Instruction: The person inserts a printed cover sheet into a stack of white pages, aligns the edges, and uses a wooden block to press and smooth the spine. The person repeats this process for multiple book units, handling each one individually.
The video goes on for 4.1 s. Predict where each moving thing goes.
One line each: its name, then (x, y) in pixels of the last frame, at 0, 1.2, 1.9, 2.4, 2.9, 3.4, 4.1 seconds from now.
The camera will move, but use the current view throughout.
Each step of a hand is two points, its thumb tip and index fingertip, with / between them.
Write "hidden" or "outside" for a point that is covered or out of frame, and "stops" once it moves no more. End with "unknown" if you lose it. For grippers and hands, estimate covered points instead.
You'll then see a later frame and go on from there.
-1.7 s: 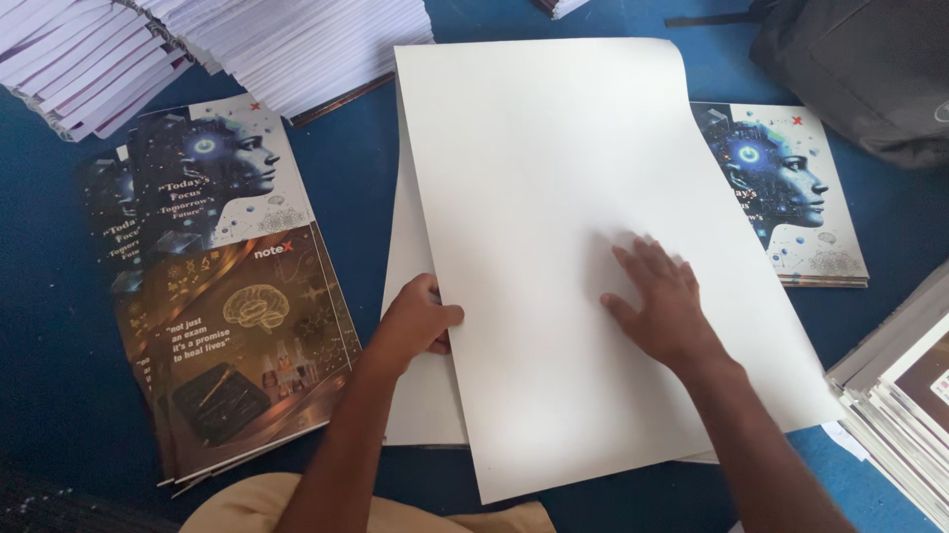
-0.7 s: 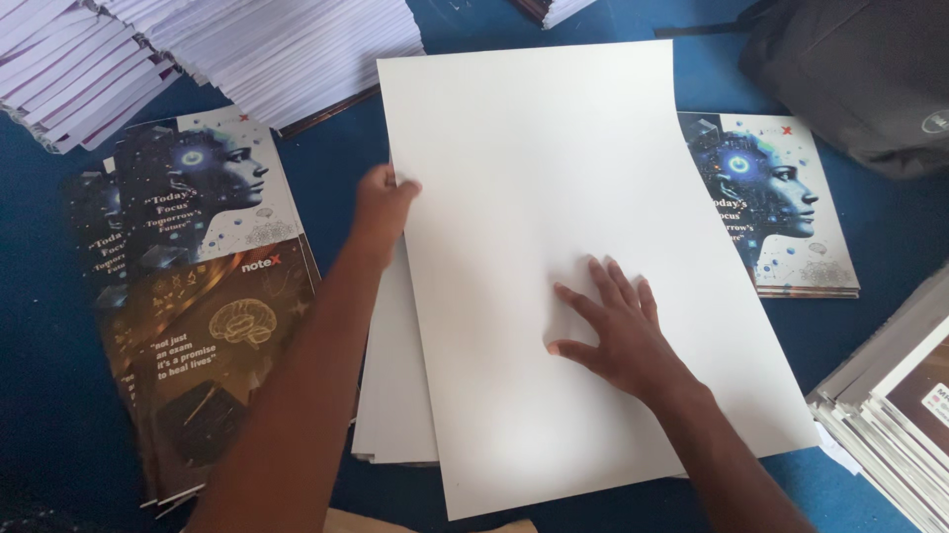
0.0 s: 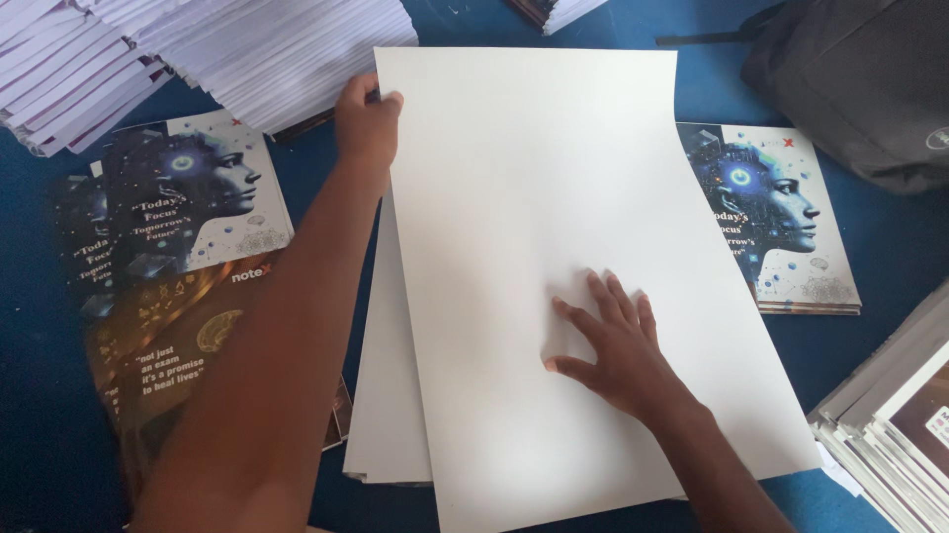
left hand: (399, 96)/(392, 82) (411, 64)/(399, 54) (438, 79)/(451, 47) (475, 75)/(476, 50) (492, 102)/(505, 86) (493, 103)/(501, 97) (481, 119)/(488, 123)

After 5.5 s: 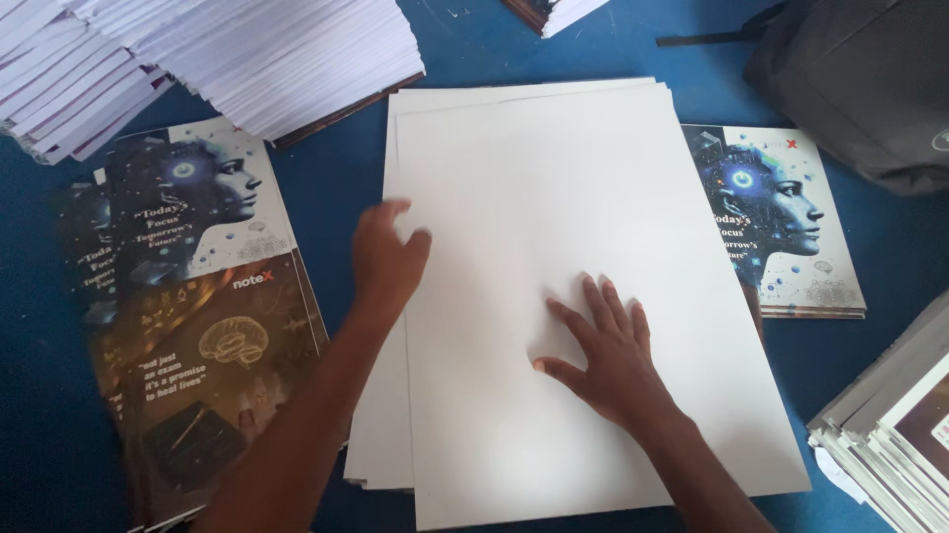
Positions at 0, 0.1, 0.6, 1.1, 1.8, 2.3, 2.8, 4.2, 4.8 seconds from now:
printed cover sheet with white reverse: (564, 287) (568, 288) (577, 288) (579, 289) (598, 292) (609, 295) (603, 295) (584, 279) (555, 274)
left hand: (423, 234)/(406, 206) (415, 269)/(391, 241) (434, 320)/(398, 299) (421, 317)/(408, 295) (432, 314)/(422, 296) (436, 312)/(429, 292) (438, 315)/(438, 301) (445, 326)/(465, 313) (493, 314)/(486, 313)
right hand: (534, 367)/(548, 300) (536, 367)/(551, 298) (539, 365)/(557, 297) (611, 321)/(631, 276) (747, 320)/(772, 317) (785, 312)/(798, 296) (759, 306)/(726, 264) (563, 343)/(611, 257) (517, 336)/(553, 253)

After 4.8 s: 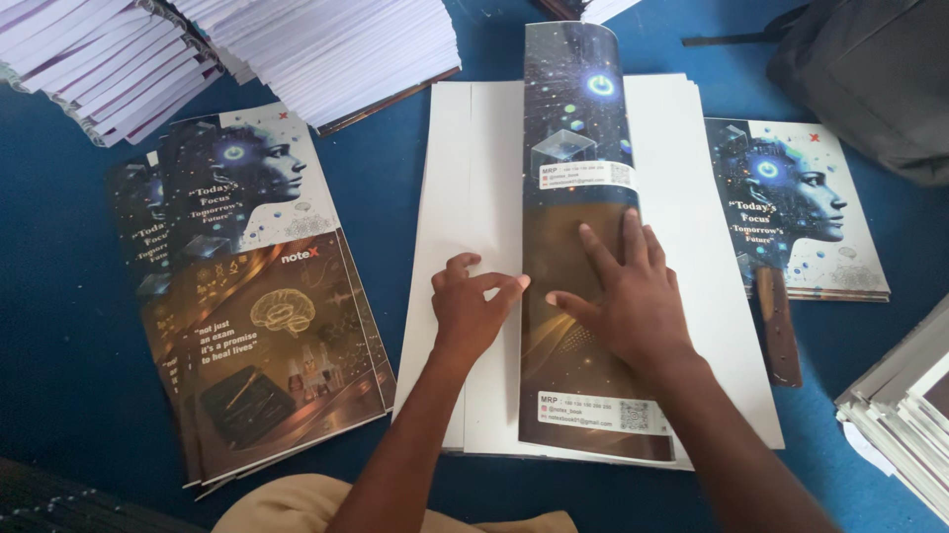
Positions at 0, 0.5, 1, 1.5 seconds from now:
printed cover sheet with white reverse: (584, 249) (572, 251) (568, 258) (560, 257)
left hand: (524, 287)/(516, 288) (515, 291)/(508, 294) (501, 285)/(470, 254) (485, 283)/(467, 255)
right hand: (550, 304)/(584, 227) (581, 257)/(603, 210) (575, 265)/(601, 210) (561, 264)/(585, 212)

